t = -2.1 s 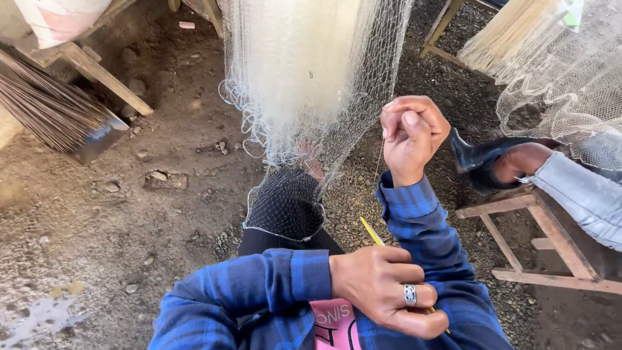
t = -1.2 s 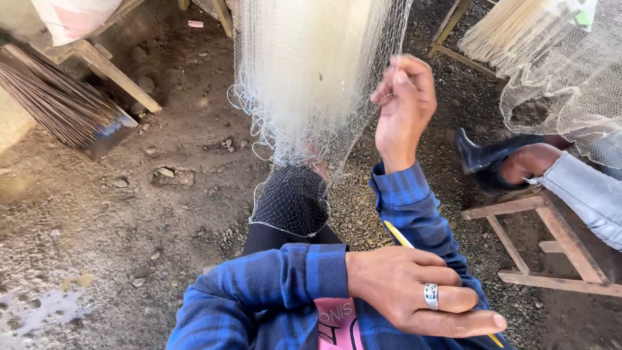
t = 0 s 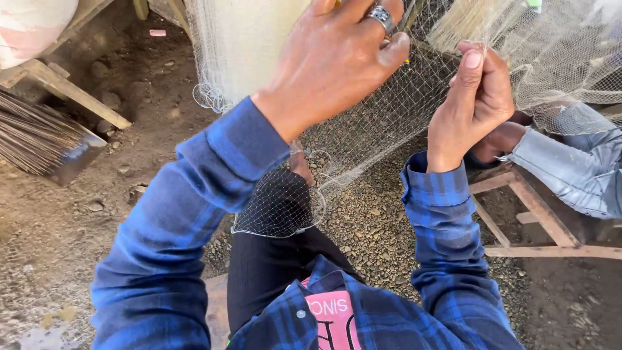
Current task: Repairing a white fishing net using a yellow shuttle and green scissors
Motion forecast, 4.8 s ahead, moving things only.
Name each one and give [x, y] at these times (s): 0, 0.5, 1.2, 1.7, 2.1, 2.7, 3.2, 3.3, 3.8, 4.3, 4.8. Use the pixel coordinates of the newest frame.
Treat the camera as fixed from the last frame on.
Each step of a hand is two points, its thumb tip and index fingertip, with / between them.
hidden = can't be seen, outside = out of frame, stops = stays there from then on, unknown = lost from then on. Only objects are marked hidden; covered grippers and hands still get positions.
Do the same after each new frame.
yellow netting shuttle: [369, 29] [383, 49] [428, 192] [457, 250] [474, 257] [485, 265] [486, 269] [486, 272] [468, 279] [473, 287] [469, 278]
white fishing net: [311, 92] [316, 87] [310, 79] [302, 82] [300, 82] [303, 80] [310, 79] [304, 79] [291, 84] [283, 86] [285, 88]
left hand: [392, 43]/[387, 43] [411, 59]/[401, 70] [453, 222]/[444, 231] [479, 252]/[501, 280] [500, 266]/[528, 280] [509, 276]/[535, 288] [514, 283]/[539, 296] [515, 287]/[540, 299] [503, 293]/[526, 315] [499, 306]/[526, 302] [509, 313]/[505, 300]
right hand: [476, 59]/[460, 50] [471, 63]/[456, 56] [436, 86]/[433, 86] [421, 83]/[406, 90] [414, 80]/[401, 78] [386, 97]/[394, 80] [397, 92]/[399, 86] [399, 98]/[403, 91] [396, 110]/[401, 107] [377, 114]/[381, 106] [391, 110]/[382, 108]

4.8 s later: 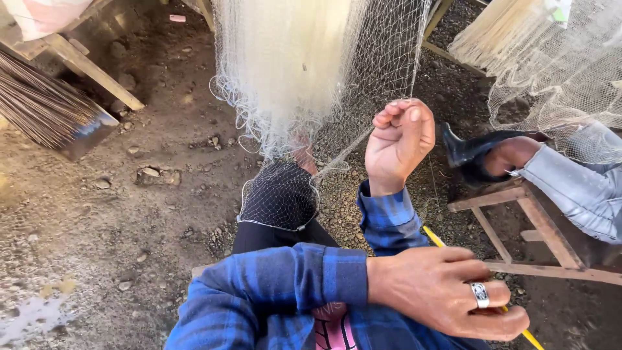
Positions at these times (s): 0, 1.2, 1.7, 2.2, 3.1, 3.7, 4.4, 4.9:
yellow netting shuttle: [482, 288] [347, 110] [374, 94] [461, 11] [364, 134] [378, 271] [495, 269] [343, 107]
white fishing net: [309, 80] [310, 73] [297, 70] [280, 71] [303, 83] [301, 81] [304, 76] [307, 71]
left hand: [522, 327]/[519, 313] [354, 105]/[372, 99] [379, 102]/[404, 80] [424, 36]/[430, 15] [379, 198]/[390, 188] [403, 284]/[394, 290] [522, 299]/[545, 280] [356, 103]/[374, 95]
right hand: [415, 111]/[406, 108] [424, 110]/[414, 110] [396, 106]/[383, 107] [384, 106]/[388, 139] [391, 110]/[377, 116] [387, 116]/[383, 111] [416, 97]/[403, 101] [421, 95]/[413, 108]

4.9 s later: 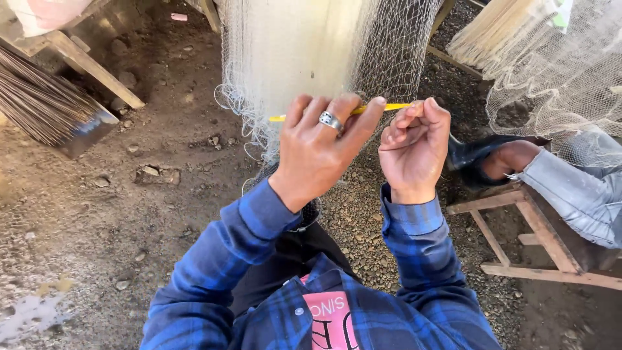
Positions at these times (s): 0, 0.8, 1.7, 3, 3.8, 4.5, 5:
yellow netting shuttle: [350, 111] [351, 113] [412, 112] [391, 258] [385, 245] [435, 267] [507, 225]
white fishing net: [313, 74] [311, 71] [304, 66] [307, 85] [311, 84] [311, 89] [298, 84]
left hand: [363, 108]/[382, 100] [356, 114]/[383, 103] [388, 113]/[405, 99] [427, 286]/[409, 277] [406, 256]/[402, 262] [443, 272]/[468, 282] [495, 210]/[500, 214]
right hand: [427, 100]/[418, 113] [429, 103]/[407, 111] [407, 101]/[397, 122] [410, 114]/[397, 112] [414, 117]/[407, 116] [414, 103]/[412, 102] [426, 125]/[424, 109]

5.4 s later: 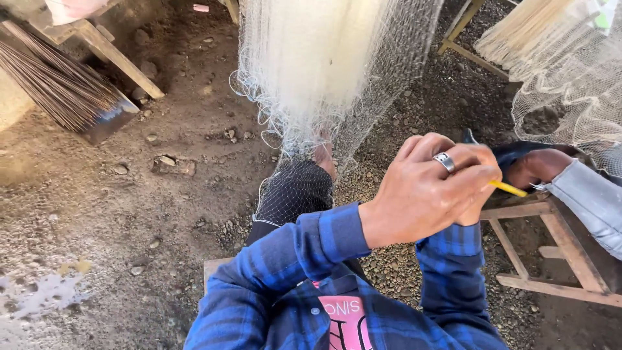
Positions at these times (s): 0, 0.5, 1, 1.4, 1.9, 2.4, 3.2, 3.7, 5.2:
yellow netting shuttle: [491, 183] [474, 135] [472, 116] [494, 128] [524, 127] [511, 133] [519, 155] [513, 156] hidden
green-handled scissors: [230, 328] [230, 328] hidden hidden hidden [223, 229] [447, 125] [452, 120] [224, 311]
white fishing net: [319, 76] [320, 72] [324, 81] [329, 85] [331, 87] [332, 89] [349, 79] [348, 80] [304, 91]
left hand: [482, 181]/[489, 174] [222, 253]/[222, 256] [234, 329]/[230, 315] [238, 339]/[232, 315] [233, 330]/[230, 309] [240, 249]/[232, 228] [424, 148]/[441, 134] [430, 142]/[444, 129] [226, 324]/[214, 311]
right hand: [451, 149]/[448, 138] [476, 110]/[447, 140] [459, 99]/[463, 97] [481, 102]/[475, 106] [511, 104]/[506, 106] [486, 111]/[478, 108] [499, 124]/[494, 121] [495, 126]/[488, 123] [386, 94]/[390, 98]

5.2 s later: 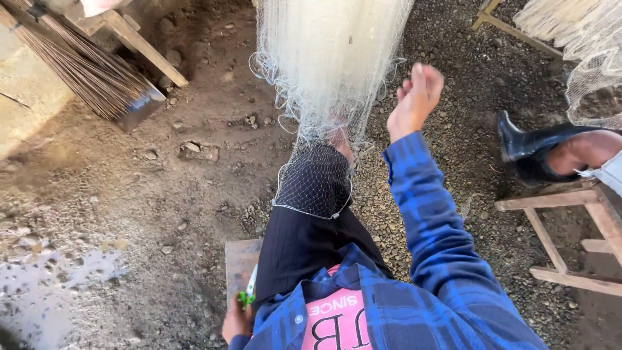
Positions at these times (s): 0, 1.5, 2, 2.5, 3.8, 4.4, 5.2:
green-handled scissors: [248, 293] [239, 242] [347, 259] [358, 294] [356, 279] [365, 271] [430, 231]
white fishing net: [326, 73] [354, 91] [377, 122] [381, 129] [363, 135] [388, 143] [399, 164]
left hand: [250, 305]/[239, 292] [250, 243]/[237, 230] [332, 257]/[344, 241] [343, 285]/[356, 273] [349, 286]/[357, 268] [356, 279]/[364, 258] [424, 277]/[440, 254]
right hand: [413, 74]/[418, 77] [440, 173]/[439, 168] [537, 187]/[536, 185] [516, 190]/[455, 183] [557, 135]/[460, 97] [549, 137]/[539, 144] [565, 157]/[548, 158]

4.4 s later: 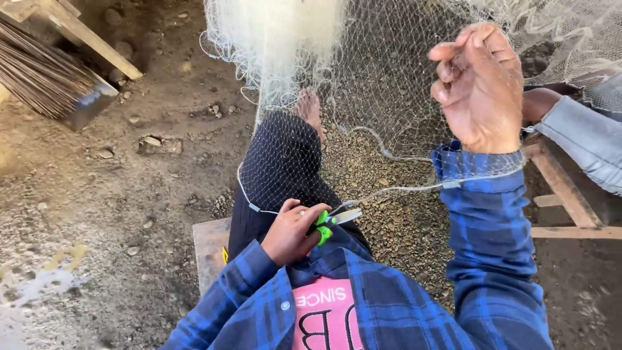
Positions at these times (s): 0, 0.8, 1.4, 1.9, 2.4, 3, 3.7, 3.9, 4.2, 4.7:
green-handled scissors: [330, 222] [375, 141] [406, 123] [409, 113] [417, 122] [419, 110] [421, 109] [414, 106] [419, 107] [422, 113]
white fishing net: [335, 78] [340, 77] [346, 71] [340, 69] [340, 70] [346, 69] [345, 71] [342, 70] [341, 69] [341, 74]
left hand: [323, 231]/[329, 208] [372, 183]/[389, 166] [403, 146]/[422, 154] [409, 131]/[426, 143] [411, 142]/[428, 154] [417, 126]/[428, 142] [417, 128]/[430, 138] [412, 127]/[428, 133] [415, 127]/[431, 133] [414, 130]/[433, 140]
right hand: [473, 37]/[465, 44] [486, 47]/[473, 56] [505, 50]/[489, 58] [507, 42]/[491, 52] [506, 32]/[494, 45] [508, 33]/[498, 42] stops

